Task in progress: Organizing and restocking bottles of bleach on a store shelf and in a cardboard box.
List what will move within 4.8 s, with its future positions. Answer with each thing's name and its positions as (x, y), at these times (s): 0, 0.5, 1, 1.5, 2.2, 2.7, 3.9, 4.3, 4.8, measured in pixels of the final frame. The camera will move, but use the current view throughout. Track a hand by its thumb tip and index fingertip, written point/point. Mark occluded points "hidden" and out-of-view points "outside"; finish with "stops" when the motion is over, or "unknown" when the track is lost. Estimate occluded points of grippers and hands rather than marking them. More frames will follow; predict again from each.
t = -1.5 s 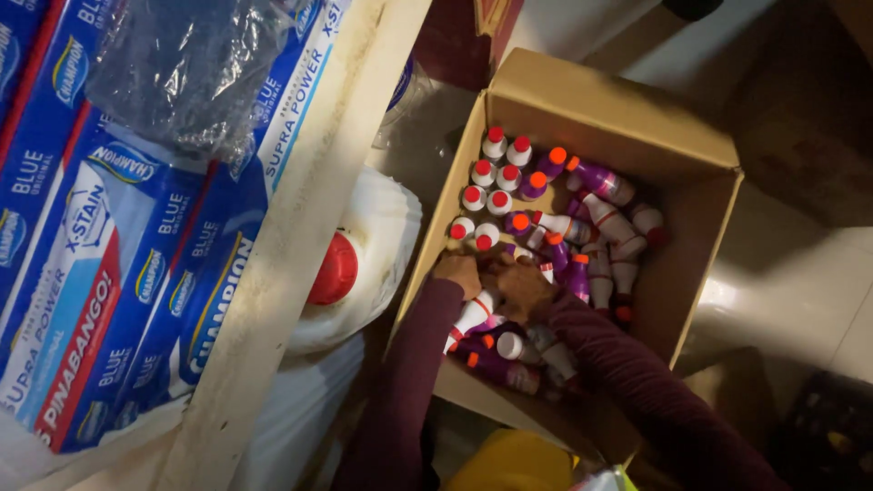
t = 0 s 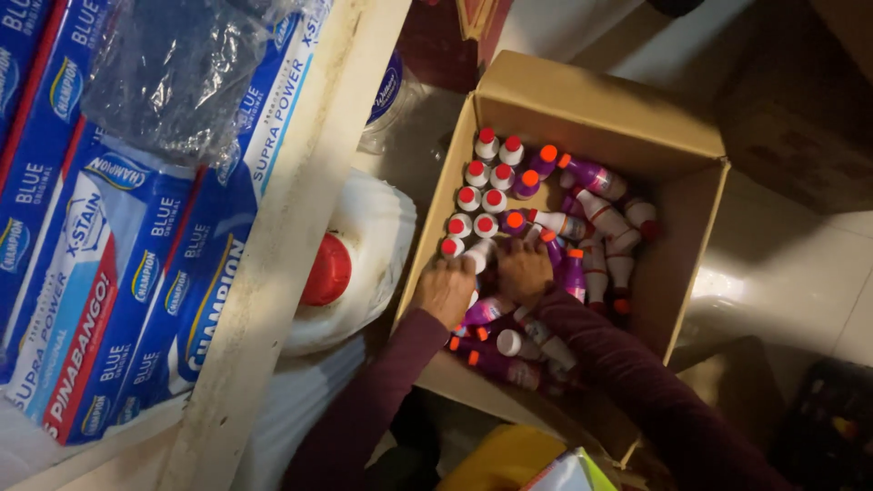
white bottle with red cap: (477, 256) (466, 252) (477, 230) (471, 258) stops
purple bottle with orange cap: (511, 250) (503, 252) (491, 246) (508, 232) (507, 247) stops
left hand: (463, 277)/(461, 268) (471, 262)/(465, 254) (485, 257)/(469, 228) (470, 301)/(469, 295) (467, 288)/(469, 279) (445, 314)/(439, 272) (452, 286)/(449, 280) (450, 288)/(445, 274) (471, 303)/(467, 301)
right hand: (499, 276)/(500, 246) (510, 270)/(508, 231) (501, 262)/(506, 223) (502, 248)/(510, 220) (513, 262)/(514, 253) (520, 279)/(514, 258) (509, 284)/(518, 247) (492, 287)/(493, 267) (500, 295)/(494, 262)

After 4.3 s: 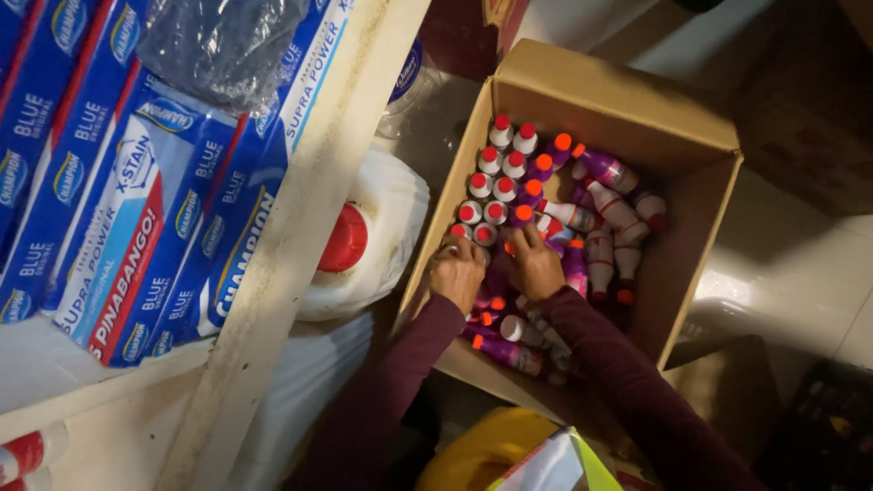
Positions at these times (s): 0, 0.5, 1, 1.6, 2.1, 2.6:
purple bottle with orange cap: (510, 250) (508, 239) (508, 230) stops
purple bottle with orange cap: (496, 284) (496, 284) (501, 264) (512, 250) (523, 260) (523, 260)
white bottle with white cap: (520, 330) (520, 330) (520, 330) (520, 330) (544, 301) (542, 302)
left hand: (465, 258)/(461, 245) (485, 274)/(482, 272) (473, 282)/(482, 267) (470, 316)/(455, 303) (459, 313)/(458, 308) (463, 325)/(449, 301)
right hand: (507, 257)/(508, 237) (514, 265)/(510, 232) (492, 312)/(483, 275) (506, 256)/(514, 235) (471, 308)/(465, 277) (462, 301)/(465, 279)

